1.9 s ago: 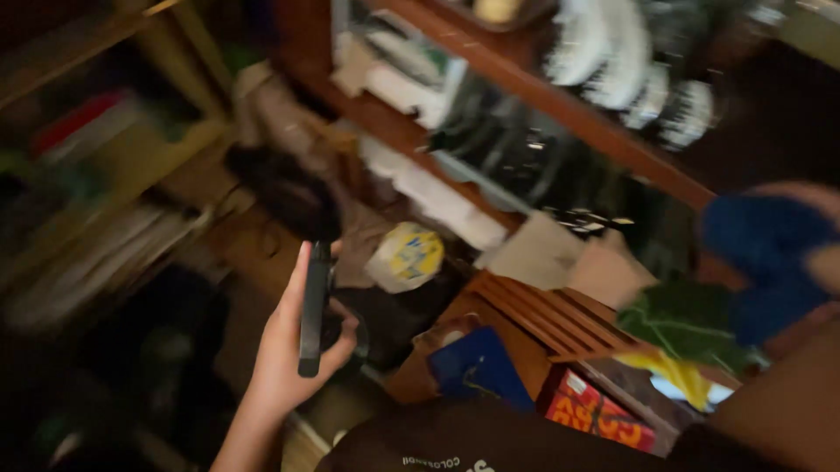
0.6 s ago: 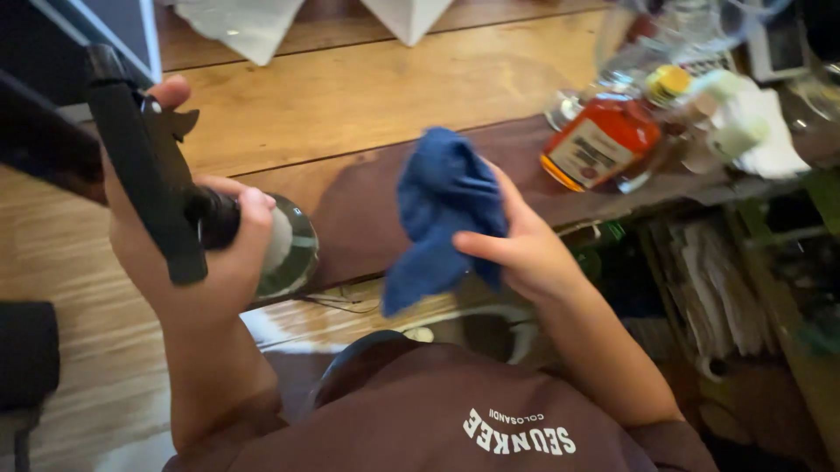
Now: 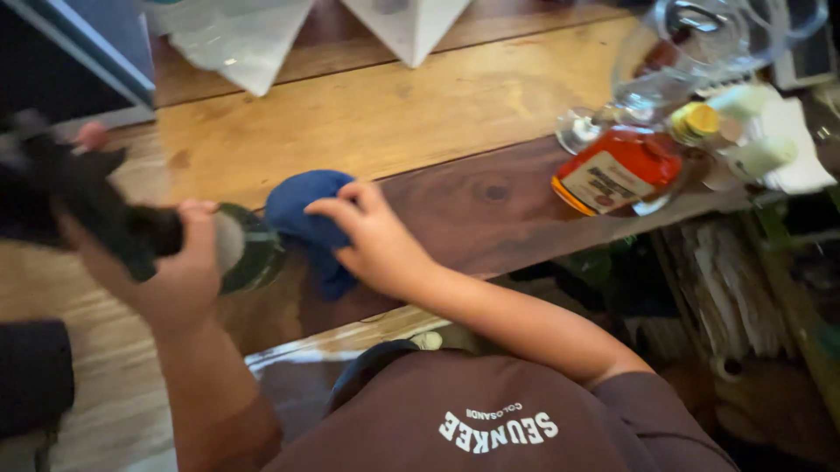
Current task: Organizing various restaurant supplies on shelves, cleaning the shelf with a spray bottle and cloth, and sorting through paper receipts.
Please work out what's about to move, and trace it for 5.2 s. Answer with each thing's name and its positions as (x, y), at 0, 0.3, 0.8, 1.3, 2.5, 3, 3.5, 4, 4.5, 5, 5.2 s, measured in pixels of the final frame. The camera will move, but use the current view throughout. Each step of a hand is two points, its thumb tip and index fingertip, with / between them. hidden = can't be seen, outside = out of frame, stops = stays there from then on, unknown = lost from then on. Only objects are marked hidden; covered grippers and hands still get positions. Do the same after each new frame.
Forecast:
spray bottle with black trigger: (190, 236) (186, 226) (202, 219) (206, 205) hidden hidden hidden hidden hidden hidden hidden
blue cloth: (312, 226) (332, 215) (376, 207) stops
orange amaretto bottle with yellow cap: (623, 167) (623, 167) (623, 167) (620, 160) outside hidden outside outside hidden hidden hidden
left hand: (191, 217)/(85, 183) (163, 211)/(93, 191) (143, 197)/(164, 182) (149, 190)/(150, 186) (645, 390)/(635, 378) outside outside outside outside outside outside
right hand: (341, 245)/(318, 204) (344, 266)/(318, 212) (609, 218)/(685, 212) (596, 175)/(651, 137) outside unknown

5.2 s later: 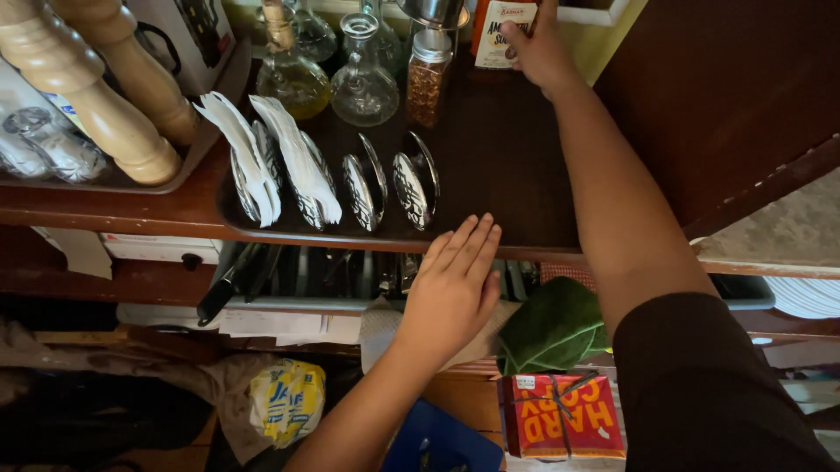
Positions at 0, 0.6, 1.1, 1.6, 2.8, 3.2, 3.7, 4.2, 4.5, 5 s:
orange amaretto bottle with yellow cap: (504, 34) (503, 35) (506, 29) (514, 18) hidden hidden hidden hidden hidden hidden
left hand: (492, 271)/(494, 225) (490, 272)/(493, 225) (493, 273)/(494, 225) (477, 355)/(498, 310) unknown
right hand: (505, 25)/outside (503, 24)/(525, 3) (501, 22)/outside outside unknown

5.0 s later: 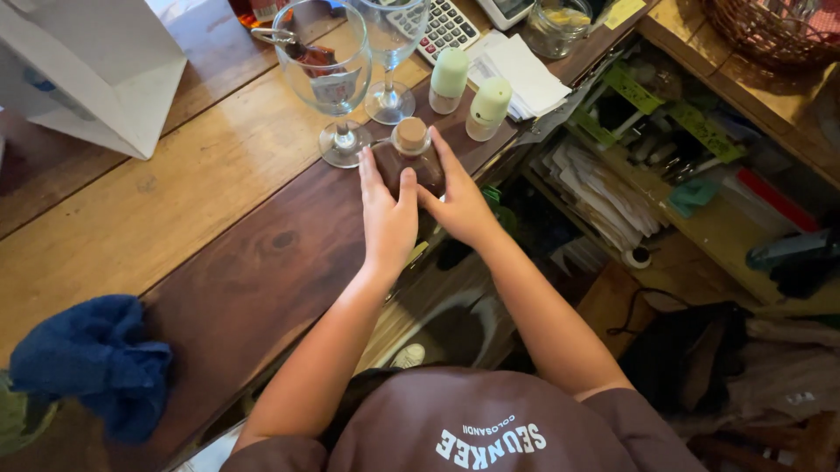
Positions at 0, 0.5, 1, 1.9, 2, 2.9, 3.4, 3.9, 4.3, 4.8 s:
square brown bottle with cork: (408, 160) (481, 214) outside hidden outside outside outside outside outside outside
left hand: (408, 172)/(364, 148) (481, 236)/(437, 184) outside unknown
right hand: (410, 186)/(433, 127) (474, 252)/(531, 187) outside unknown

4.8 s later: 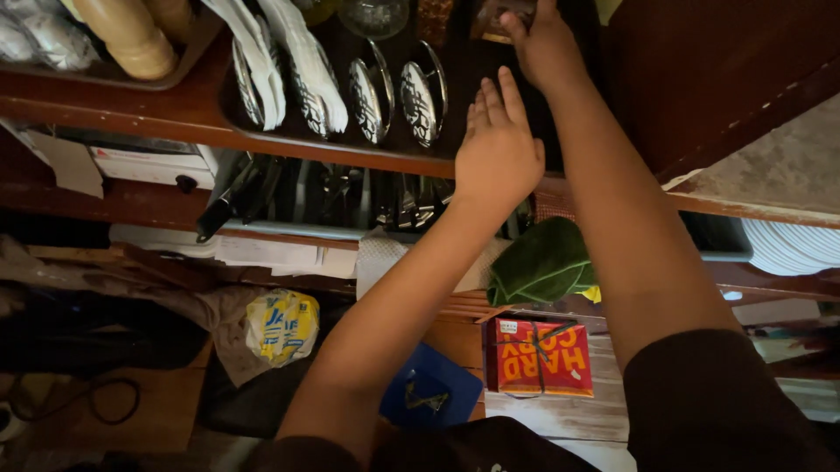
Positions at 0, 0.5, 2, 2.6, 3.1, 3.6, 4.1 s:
left hand: (529, 138)/(497, 68) (529, 187)/(549, 136) outside unknown
right hand: (506, 15)/outside outside outside unknown

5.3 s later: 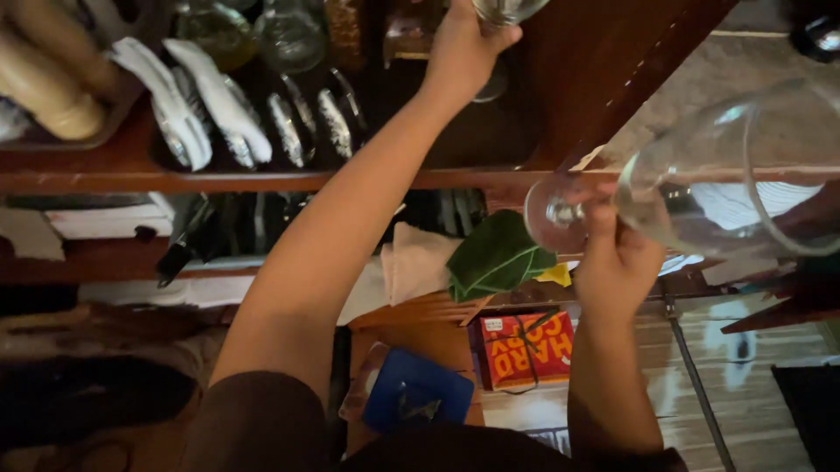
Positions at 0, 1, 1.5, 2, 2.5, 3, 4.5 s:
wine glass holding a bottle opener: (501, 20) outside (484, 0) (481, 7) (476, 17) (476, 17) hidden
empty wine glass: (715, 177) (672, 235) (616, 255) (649, 228) (539, 22) (522, 12) (481, 10)
left hand: (516, 27)/outside outside unknown
right hand: (598, 199)/(605, 193) (586, 262)/(590, 238) (557, 274)/(561, 250) (574, 251)/(570, 237) (514, 51)/(517, 31) (501, 35)/(507, 20) (503, 115)/(503, 98)

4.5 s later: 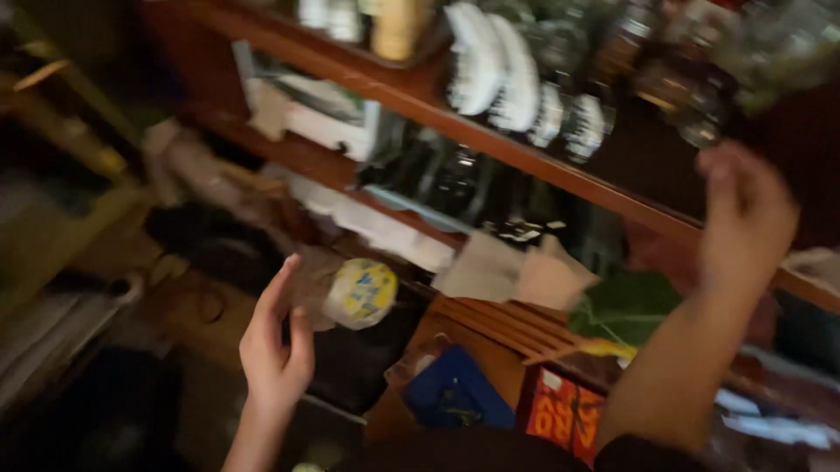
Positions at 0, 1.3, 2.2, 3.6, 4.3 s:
pale green shaker: hidden outside outside (647, 84) (622, 69)
pale green shaker: hidden outside outside (704, 106) (658, 84)
left hand: (297, 307)/(286, 264) outside outside (639, 113)/(634, 53) (613, 97)/(607, 52)
right hand: (717, 165)/(722, 151) outside outside (678, 126)/(740, 82) (646, 108)/(686, 56)

